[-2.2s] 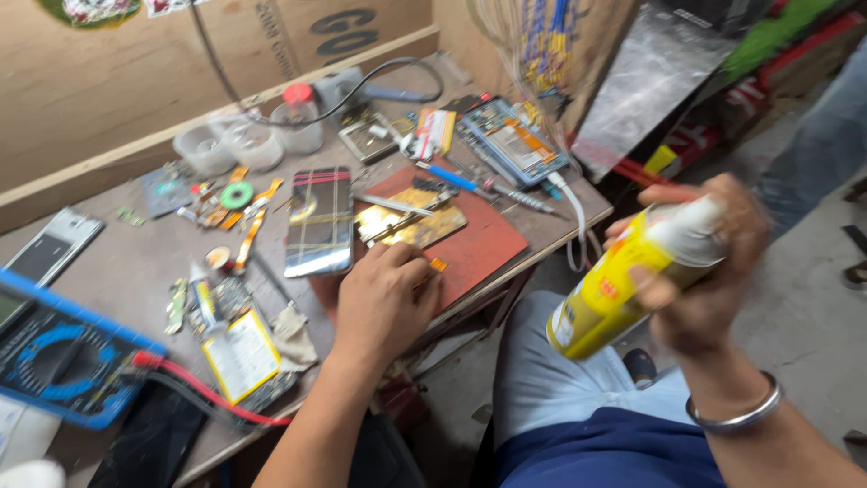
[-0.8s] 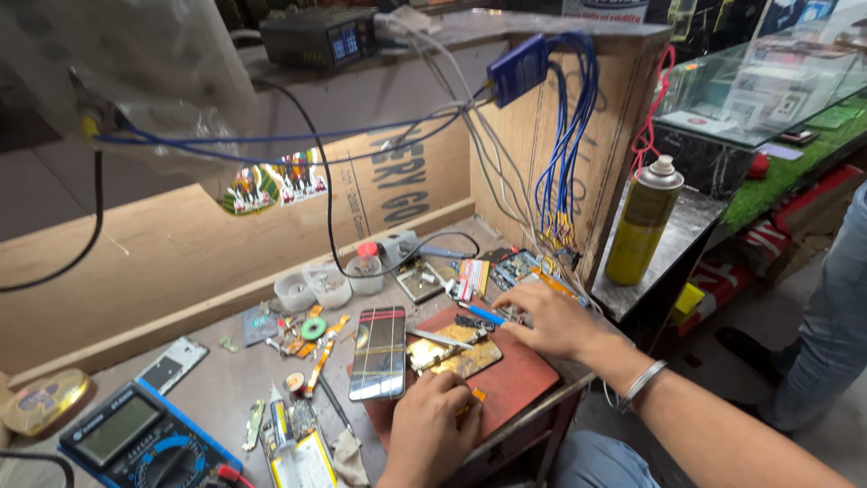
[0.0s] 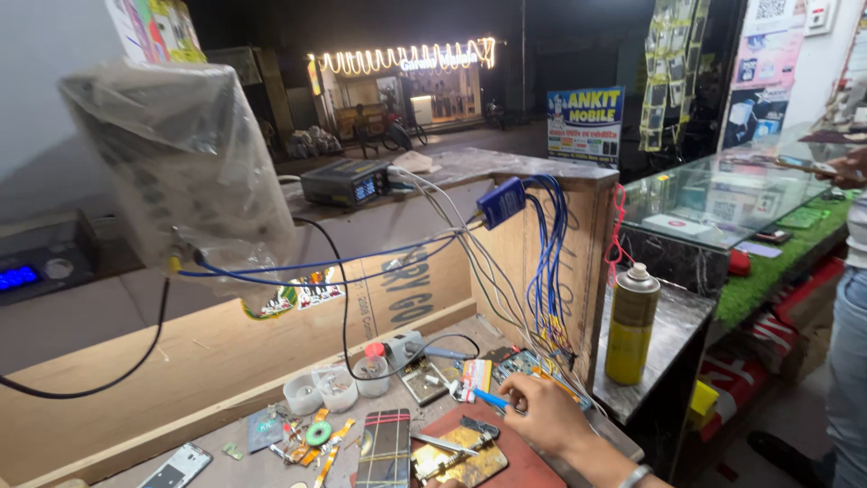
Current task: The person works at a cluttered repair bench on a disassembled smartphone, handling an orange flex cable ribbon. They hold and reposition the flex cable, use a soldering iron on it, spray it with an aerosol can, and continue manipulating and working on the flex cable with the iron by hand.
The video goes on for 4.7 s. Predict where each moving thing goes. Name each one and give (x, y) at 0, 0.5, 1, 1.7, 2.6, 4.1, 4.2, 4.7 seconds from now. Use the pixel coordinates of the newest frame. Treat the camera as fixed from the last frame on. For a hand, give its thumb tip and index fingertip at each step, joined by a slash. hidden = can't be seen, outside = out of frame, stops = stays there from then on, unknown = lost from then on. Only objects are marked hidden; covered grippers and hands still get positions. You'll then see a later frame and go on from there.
blue-handled craft knife: (496, 401) (510, 415) (522, 447) (521, 459) (550, 470) outside stops
right hand: (507, 409)/(503, 391) (499, 411)/(492, 401) (494, 451)/(486, 443) (519, 468)/(515, 458) (555, 451)/(543, 426) outside outside outside

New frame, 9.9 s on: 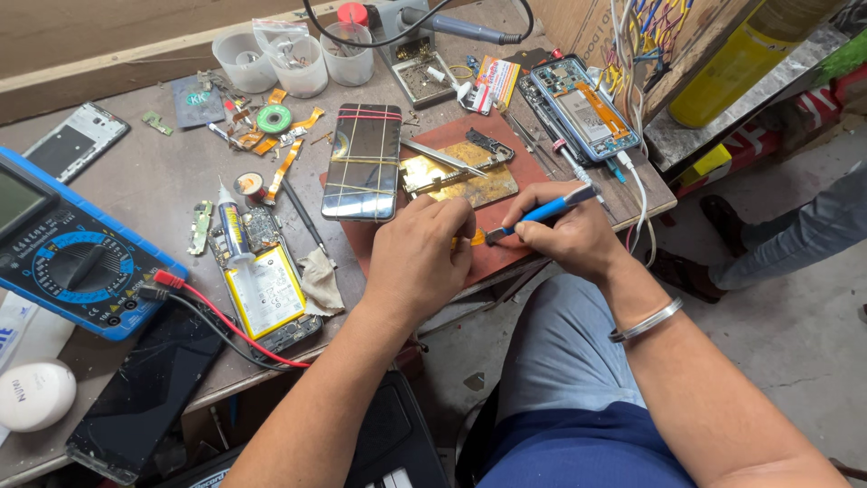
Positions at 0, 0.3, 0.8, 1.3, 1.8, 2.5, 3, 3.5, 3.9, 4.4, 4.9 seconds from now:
blue-handled craft knife: (545, 211) (565, 190) (562, 194) (547, 199) (561, 194) (534, 217) (529, 226) (551, 236) (551, 244) (551, 248) (548, 254)
orange flex cable ribbon: (474, 239) (476, 238) (468, 240) (494, 236) (490, 222) (471, 197) (460, 189) (465, 196) stops
left hand: (465, 240)/(462, 232) (464, 241)/(461, 232) (477, 250)/(466, 234) (481, 254)/(482, 243) (477, 234)/(473, 224) (474, 233)/(479, 216) (469, 240)/(479, 224) (466, 244)/(477, 233) stops
right hand: (516, 231)/(507, 225) (537, 208)/(527, 205) (539, 208)/(528, 197) (520, 213)/(516, 190) (521, 213)/(533, 179) (498, 223)/(505, 199) (498, 222)/(502, 206) (531, 238)/(526, 220) (516, 238)/(527, 233) (512, 239)/(525, 237) (510, 243)/(523, 241)

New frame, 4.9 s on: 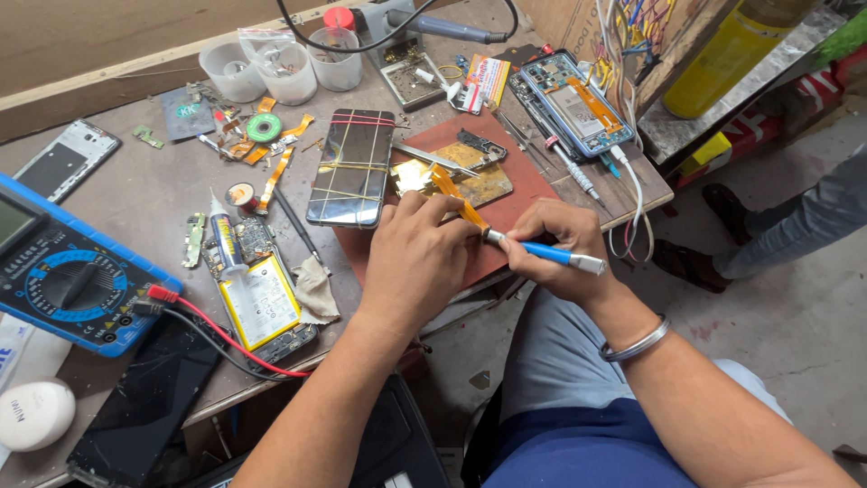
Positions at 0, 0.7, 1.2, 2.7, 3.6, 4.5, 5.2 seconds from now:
blue-handled craft knife: (545, 252) (541, 252) (578, 225) (573, 226) (557, 242) (547, 245) (541, 244)
orange flex cable ribbon: (458, 198) (456, 197) (453, 193) hidden (469, 247) stops
left hand: (463, 244)/(474, 234) (462, 243)/(473, 232) (466, 240)/(473, 223) (473, 243)/(479, 234) (476, 258)/(475, 234) stops
right hand: (505, 242)/(519, 240) (506, 238)/(520, 239) (537, 216)/(547, 215) (532, 213)/(541, 209) (523, 240)/(527, 225) (506, 254)/(511, 244) (504, 246)/(511, 236)

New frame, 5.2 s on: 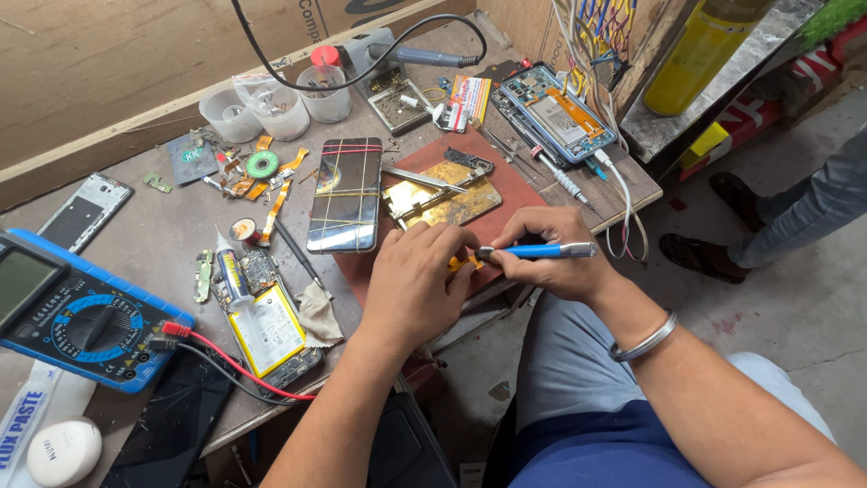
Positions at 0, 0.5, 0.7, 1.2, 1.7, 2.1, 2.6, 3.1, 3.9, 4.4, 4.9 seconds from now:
blue-handled craft knife: (536, 252) (574, 225) (561, 228) (525, 222) (529, 222) (532, 223) (532, 226) (529, 229) (528, 230) (531, 221) (533, 215)
orange flex cable ribbon: (463, 263) (463, 263) (462, 263) (465, 254) (468, 244) (471, 245) (459, 253) (460, 256) (438, 260) (463, 253) (465, 249)
left hand: (469, 271)/(472, 249) (471, 270)/(473, 246) (472, 273)/(473, 247) (470, 258)/(448, 211) (461, 248)/(433, 206) (463, 249)/(433, 205) (463, 249)/(431, 202) (461, 251)/(431, 206) (464, 251)/(433, 207) (462, 248)/(438, 211) (461, 244)/(433, 208)
right hand: (501, 257)/(507, 247) (529, 238)/(536, 235) (523, 235)/(523, 229) (496, 223)/(483, 213) (494, 245)/(493, 217) (498, 243)/(495, 218) (494, 241)/(494, 225) (489, 247)/(491, 231) (488, 254)/(491, 230) (489, 236)/(495, 213) (490, 242)/(499, 207)

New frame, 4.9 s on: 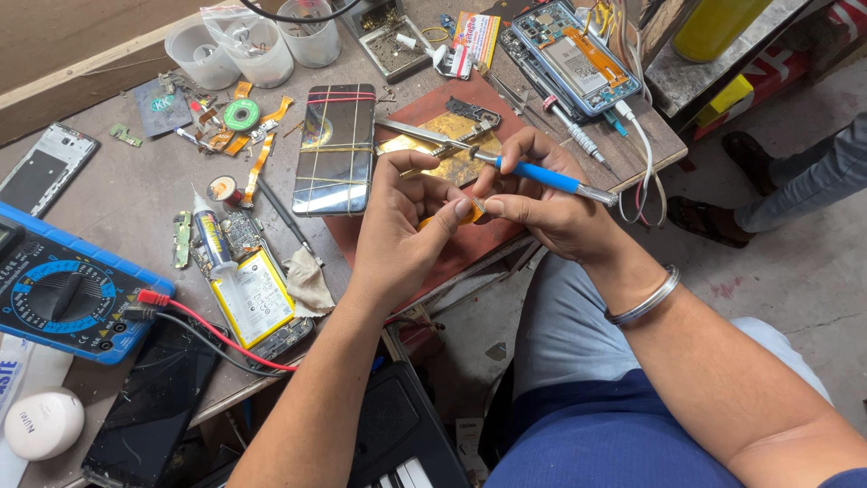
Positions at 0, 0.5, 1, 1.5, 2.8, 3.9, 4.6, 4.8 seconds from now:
orange flex cable ribbon: (469, 211) (470, 212) (468, 216) (460, 246) (459, 246) (463, 239) stops
left hand: (465, 206)/(436, 164) (466, 205)/(437, 165) (465, 205)/(436, 165) (469, 212)/(447, 176) (471, 212)/(446, 179) (468, 209)/(446, 175) (460, 205)/(437, 171) (459, 205)/(435, 168)
right hand: (496, 205)/(508, 166) (496, 206)/(508, 169) (499, 207)/(507, 167) (498, 200)/(509, 167) (495, 201)/(505, 167) (506, 188)/(515, 161) (490, 196)/(508, 165) (487, 202)/(503, 172)

